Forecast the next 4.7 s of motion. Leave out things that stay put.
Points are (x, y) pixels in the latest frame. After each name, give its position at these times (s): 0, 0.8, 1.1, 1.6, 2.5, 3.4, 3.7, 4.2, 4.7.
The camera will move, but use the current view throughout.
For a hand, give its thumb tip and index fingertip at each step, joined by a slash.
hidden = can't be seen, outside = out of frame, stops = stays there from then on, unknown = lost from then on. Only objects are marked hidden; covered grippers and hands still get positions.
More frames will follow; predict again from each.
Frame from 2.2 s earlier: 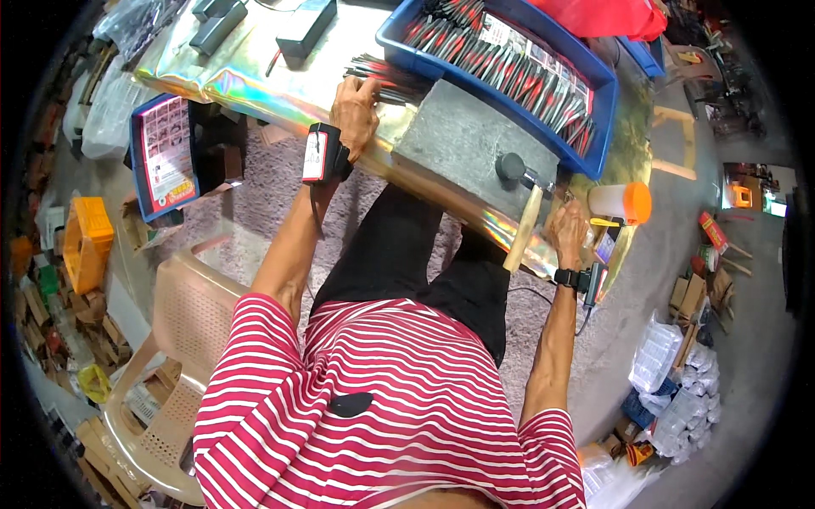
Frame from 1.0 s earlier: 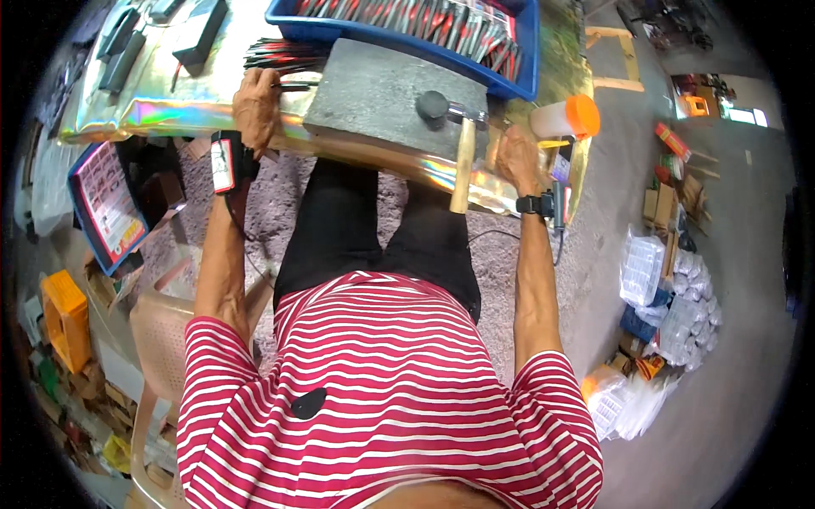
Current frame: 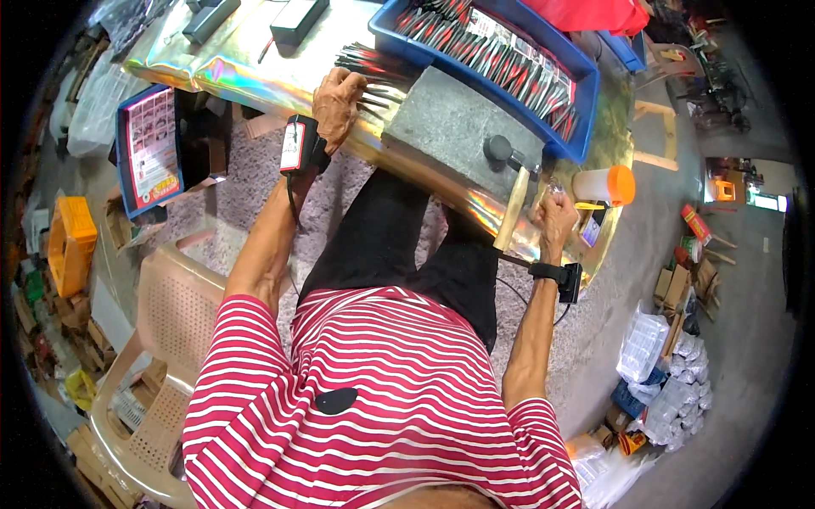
thin red and black tool: (368, 103) (471, 152) (474, 158) (481, 178) (455, 145) (494, 123) stops
left hand: (359, 88)/(364, 82) (473, 162)/(473, 144) (477, 160)/(472, 147) (477, 167)/(482, 171) (477, 158)/(475, 146) (503, 142)/(503, 140) (503, 132)/(503, 132) stops
right hand: (546, 198)/(547, 200) (514, 187)/(511, 182) (521, 196)/(516, 188) (526, 202)/(524, 194) (501, 184)/(497, 187) (504, 175)/(497, 157) (525, 202)/(520, 190) (513, 212)/(508, 210) (507, 209)/(501, 208)

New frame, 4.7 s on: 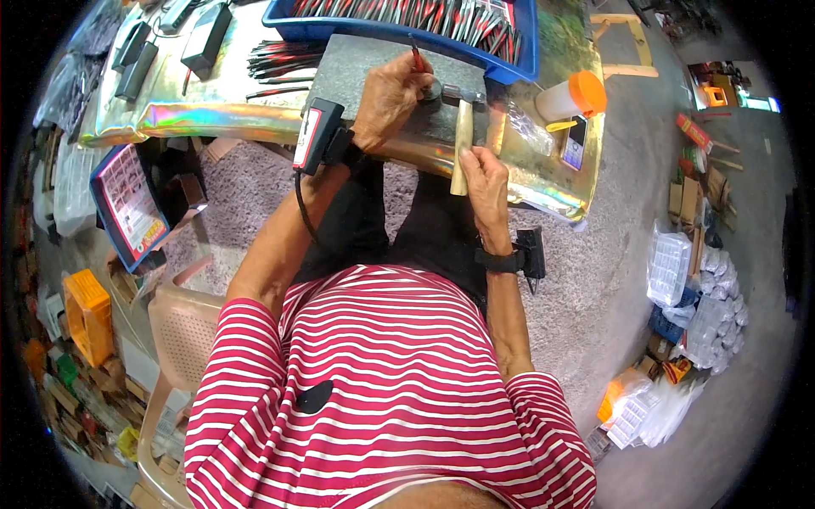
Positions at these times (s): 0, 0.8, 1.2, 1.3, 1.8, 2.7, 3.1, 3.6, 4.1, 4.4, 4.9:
wooden-handled hammer: (463, 134) (467, 133) (507, 107) (522, 104) (513, 95) (488, 135) (460, 145) stops
thin red and black tool: (418, 64) (438, 76) (445, 75) (450, 75) (454, 74) (450, 75) outside outside (381, 9) stops
left hand: (430, 77)/(429, 76) (429, 86)/(435, 79) (436, 86)/(440, 81) (435, 87)/(439, 80) (433, 89)/(442, 79) (445, 87)/(443, 80) (400, 9)/outside (381, 10)/(375, 2) (371, 1)/outside (261, 63)/(256, 56) (268, 99)/(270, 90)
right hand: (463, 152)/(460, 153) (466, 147)/(458, 152) (504, 136)/(496, 139) (517, 133)/(516, 124) (513, 125)/(515, 114) (491, 146)/(477, 160) (461, 152)/(449, 166) (515, 137)/(507, 145) (518, 122)/(516, 124) (510, 115)/(515, 120) (514, 113)/(525, 117)

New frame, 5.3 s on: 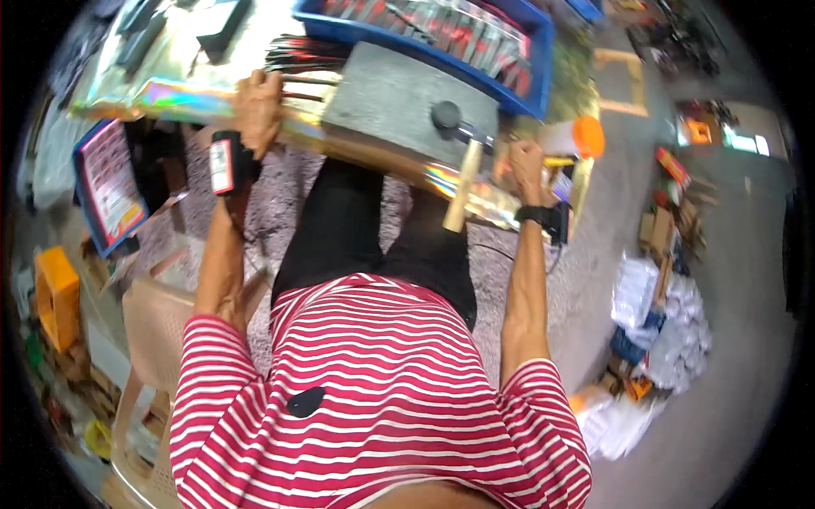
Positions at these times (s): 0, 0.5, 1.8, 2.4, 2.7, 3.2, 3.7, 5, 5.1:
thin red and black tool: (294, 97) (301, 84) (418, 162) (408, 163) (407, 166) (402, 171) (384, 138) (459, 97) (458, 96)
left hand: (270, 96)/(274, 86) (264, 94)/(266, 95) (381, 159)/(381, 144) (380, 151)/(390, 144) (376, 151)/(388, 146) (376, 155)/(387, 150) (385, 131)/(388, 117) (453, 102)/(452, 101) (451, 102)/(450, 101)
right hand: (512, 141)/(510, 153) (508, 148)/(510, 149) (515, 154)/(514, 155) (475, 154)/(474, 151) (474, 158)/(470, 156) (466, 164)/(463, 160) (436, 160)/(433, 163) (476, 169)/(471, 155) (488, 179)/(481, 167)

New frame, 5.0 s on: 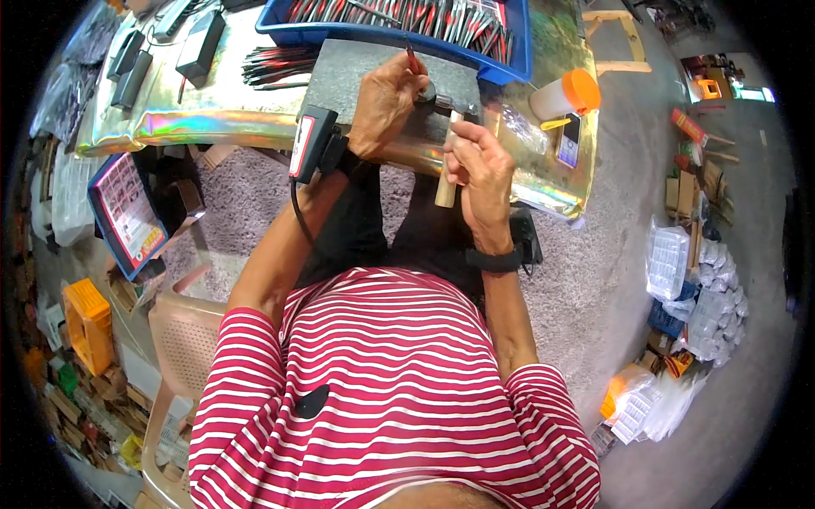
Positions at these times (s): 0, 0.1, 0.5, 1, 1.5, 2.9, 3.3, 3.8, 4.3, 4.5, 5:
wooden-handled hammer: (451, 143) (451, 143) (451, 143) (451, 143) (454, 142) (562, 63) (511, 90) (461, 132) stops
thin red and black tool: (414, 65) (414, 65) (415, 66) (419, 67) (438, 76) (445, 77) (447, 77) (411, 45) (377, 21) (381, 24) hidden
left hand: (426, 77)/(425, 76) (425, 78)/(425, 77) (425, 78)/(423, 77) (421, 83)/(423, 78) (423, 95)/(431, 81) (431, 90)/(435, 81) (433, 90)/(441, 80) (416, 54)/(413, 47) (374, 7)/(366, 19) (383, 16)/(372, 26) (386, 16)/(376, 26)
right hand: (460, 139)/(454, 127) (476, 148)/(469, 138) (475, 163)/(471, 156) (465, 156)/(458, 158) (464, 152)/(450, 160) (567, 115)/(566, 106) (526, 125)/(530, 129) (469, 145)/(456, 155) (461, 150)/(445, 163) stops

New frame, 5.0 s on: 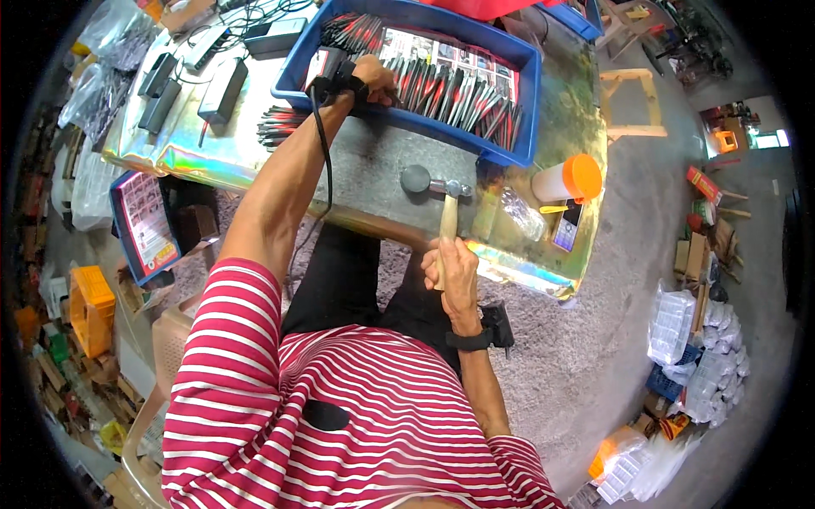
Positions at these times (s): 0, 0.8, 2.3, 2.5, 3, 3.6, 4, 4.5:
wooden-handled hammer: (448, 224) (444, 230) (425, 249) stops
thin red and black tool: (289, 155) (289, 155) (289, 155) (289, 155) (292, 159) (346, 200) (366, 236) (358, 238)
left hand: (400, 83)/(389, 93) (373, 83)/(358, 76) (266, 159)/(271, 154) (292, 149)/(297, 140) (295, 151)/(294, 145) (358, 197)/(370, 184) (378, 229)/(389, 216) (369, 233)/(379, 219)
right hand: (448, 237)/(432, 245) (443, 237)/(428, 245) (506, 197)/(510, 199) (508, 197)/(511, 200) (498, 204)/(498, 205) (460, 187)/(457, 182) (441, 198)/(433, 196) unknown

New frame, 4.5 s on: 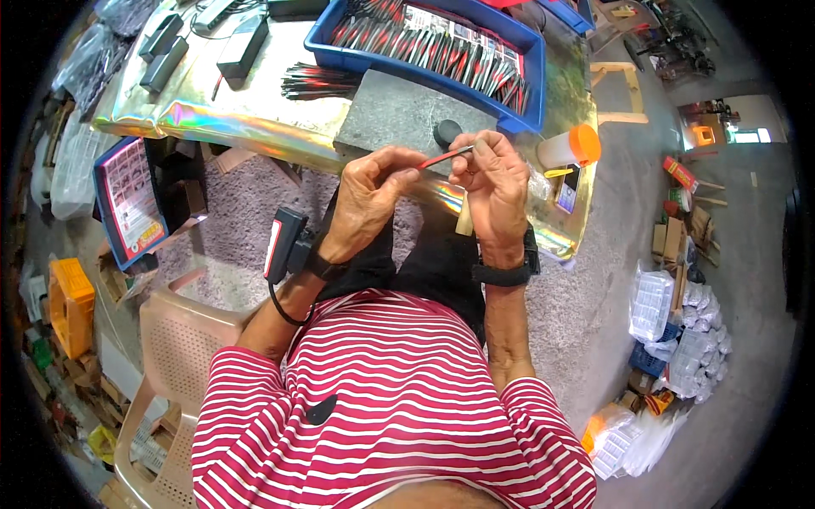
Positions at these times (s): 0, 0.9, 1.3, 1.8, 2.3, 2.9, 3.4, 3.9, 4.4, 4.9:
wooden-handled hammer: (466, 209) (466, 209) (466, 209) (466, 209) (466, 209) (466, 209) (476, 179) (536, 150) (608, 130) (616, 131)
thin red and black tool: (430, 162) (427, 143) (419, 138) (442, 121) (448, 110) (451, 112) (461, 121) (466, 123) stops
left hand: (417, 172)/(426, 161) (421, 151)/(422, 124) (442, 150)/(443, 144) (447, 133)/(448, 129) (449, 123)/(449, 122) (449, 125)/(449, 123) (444, 134)/(456, 129) (450, 134)/(458, 128) (455, 130)/(459, 127) (460, 130)/(460, 127)

